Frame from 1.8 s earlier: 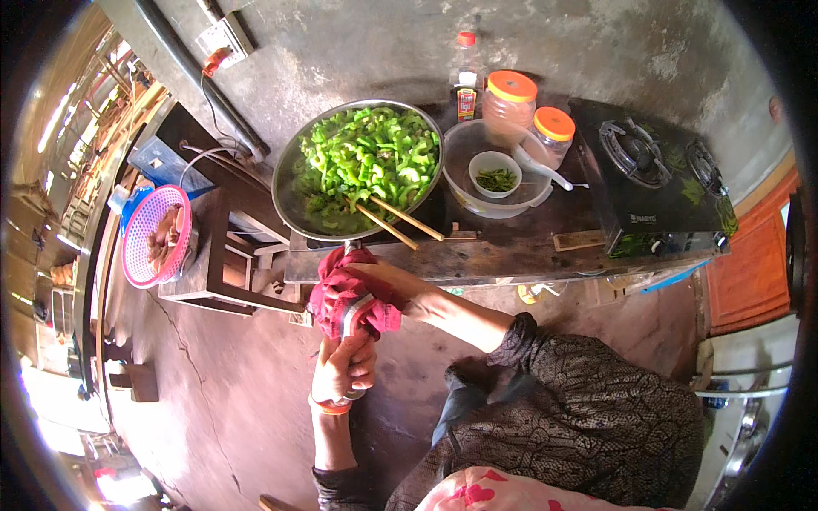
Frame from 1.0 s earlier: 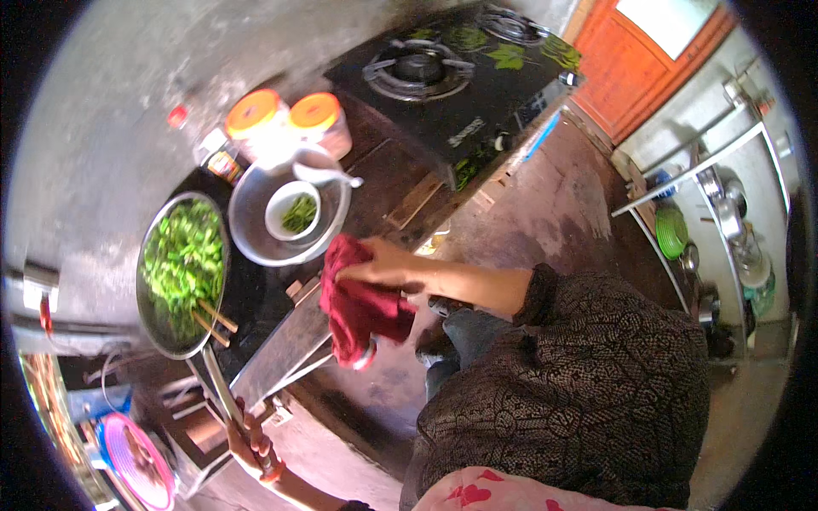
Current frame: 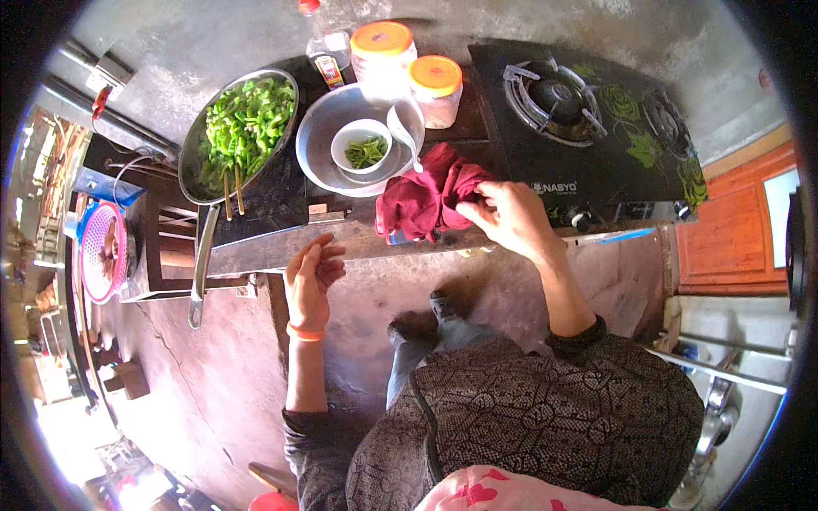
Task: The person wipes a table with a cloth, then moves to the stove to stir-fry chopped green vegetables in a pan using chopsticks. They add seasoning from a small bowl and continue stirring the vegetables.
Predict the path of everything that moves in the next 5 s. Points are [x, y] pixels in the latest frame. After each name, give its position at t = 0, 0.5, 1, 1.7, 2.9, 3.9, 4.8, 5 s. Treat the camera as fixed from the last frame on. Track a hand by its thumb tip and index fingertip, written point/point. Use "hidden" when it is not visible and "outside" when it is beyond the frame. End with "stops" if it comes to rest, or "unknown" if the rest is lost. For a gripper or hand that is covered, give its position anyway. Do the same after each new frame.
red cloth: [428, 195] [438, 214] stops
small white bowl: [362, 148] [363, 154] [287, 112] [189, 139] [181, 124] [178, 110] [353, 140] [349, 152]
metal serving spoon: [404, 133] [404, 133] [409, 50] [198, 113] [190, 103] [235, 93] [390, 114] [389, 134]
left hand: [314, 244]/[328, 235] [341, 157]/[333, 150] [255, 125]/[270, 121] [175, 151]/[182, 149] [170, 144]/[171, 116] [169, 123]/[170, 109] [331, 134]/[339, 122] [300, 137]/[309, 124]
right hand: [462, 212]/[486, 209] [414, 172]/[405, 152] [476, 25]/[456, 19] [213, 92]/[209, 94] [215, 88]/[211, 91] [257, 88]/[253, 86] [419, 151]/[396, 141] [417, 170]/[398, 157]

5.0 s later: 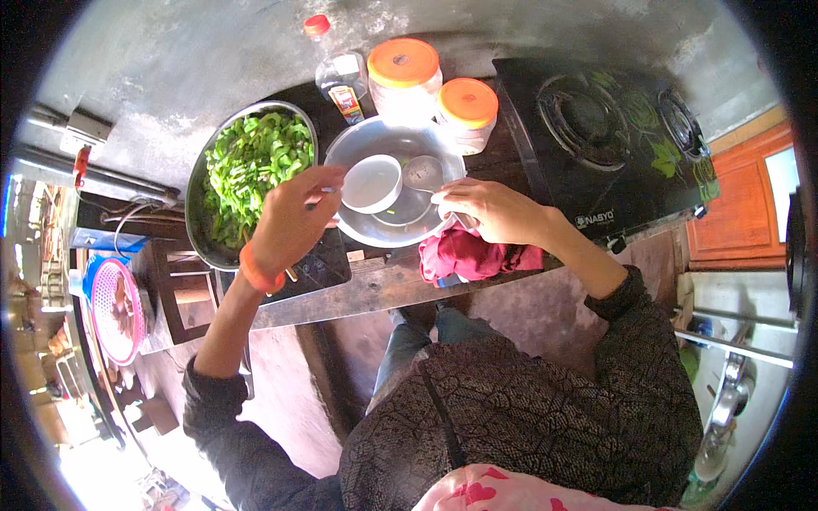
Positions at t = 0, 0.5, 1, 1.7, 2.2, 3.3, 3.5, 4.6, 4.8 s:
steel frying pan of green vegetables: [251, 183] [251, 183] [251, 183] [251, 183] [251, 183] [238, 200] [235, 201] [240, 221] [239, 221]
pair of wooden chopsticks: [289, 272] [289, 272] [289, 272] [289, 272] [289, 272] [260, 182] [235, 198] [273, 198] [289, 161]
metal serving spoon: [432, 187] [420, 228] stops
small green vegetable scrap: [391, 210] hidden hidden [349, 171] hidden hidden hidden hidden hidden
left hand: [333, 199]/[337, 179] [266, 352]/[269, 335] [286, 391]/[289, 376] [301, 391]/[306, 376] [264, 410]/[267, 396] [241, 319]/[268, 317] [239, 323]/[268, 324] [250, 357]/[281, 349] [250, 358]/[279, 348]
right hand: [463, 222]/[443, 210] [408, 154]/[407, 156] [426, 164]/[417, 160] [354, 162]/[346, 160] [254, 210]/[230, 204] [238, 175]/[242, 177] [224, 187]/[226, 187] [262, 197]/[260, 195] [270, 153]/[271, 148]

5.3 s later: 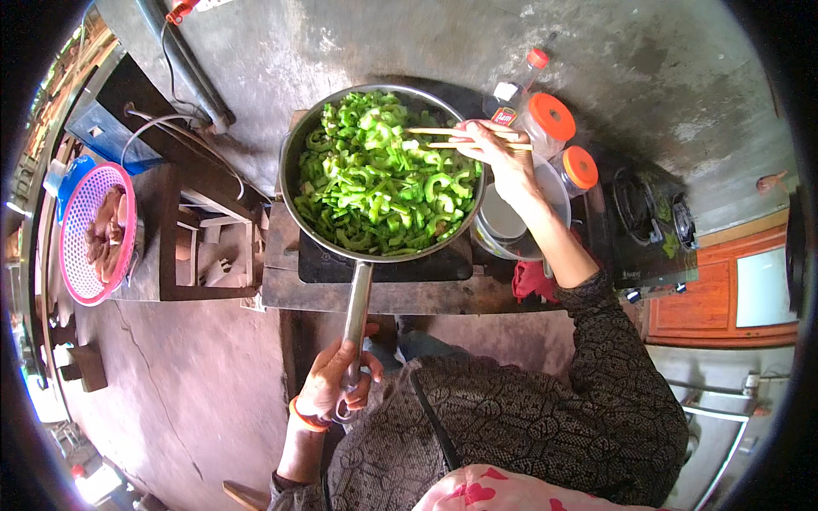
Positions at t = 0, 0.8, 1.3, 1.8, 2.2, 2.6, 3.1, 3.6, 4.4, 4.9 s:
pair of wooden chopsticks: [470, 138] [423, 197] [512, 116] [490, 172] [452, 166] [399, 168] [412, 94] [397, 161] [383, 152] [387, 197]
right hand: [474, 126]/[464, 125] [433, 207]/[425, 197] [523, 99]/[513, 100] [496, 155]/[482, 156] [466, 147]/[450, 148] [402, 161]/[392, 161] [420, 81]/[411, 79] [404, 160]/[395, 158] [391, 153]/[381, 150] [383, 195]/[373, 190]

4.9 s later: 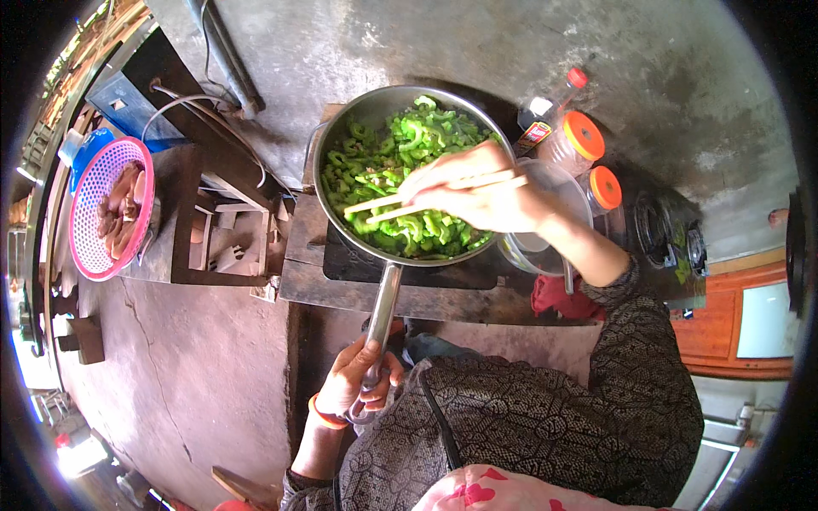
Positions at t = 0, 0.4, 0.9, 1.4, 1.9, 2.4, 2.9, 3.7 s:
pair of wooden chopsticks: [428, 198] [452, 141] [434, 179] [502, 114] [495, 154] [470, 235] [468, 158] [533, 199]
right hand: [426, 196]/[415, 190] [457, 136]/[450, 132] [430, 172]/[422, 172] [496, 105]/[483, 104] [499, 144]/[476, 142] [498, 246]/[486, 238] [485, 168]/[474, 156] [526, 185]/[513, 182]

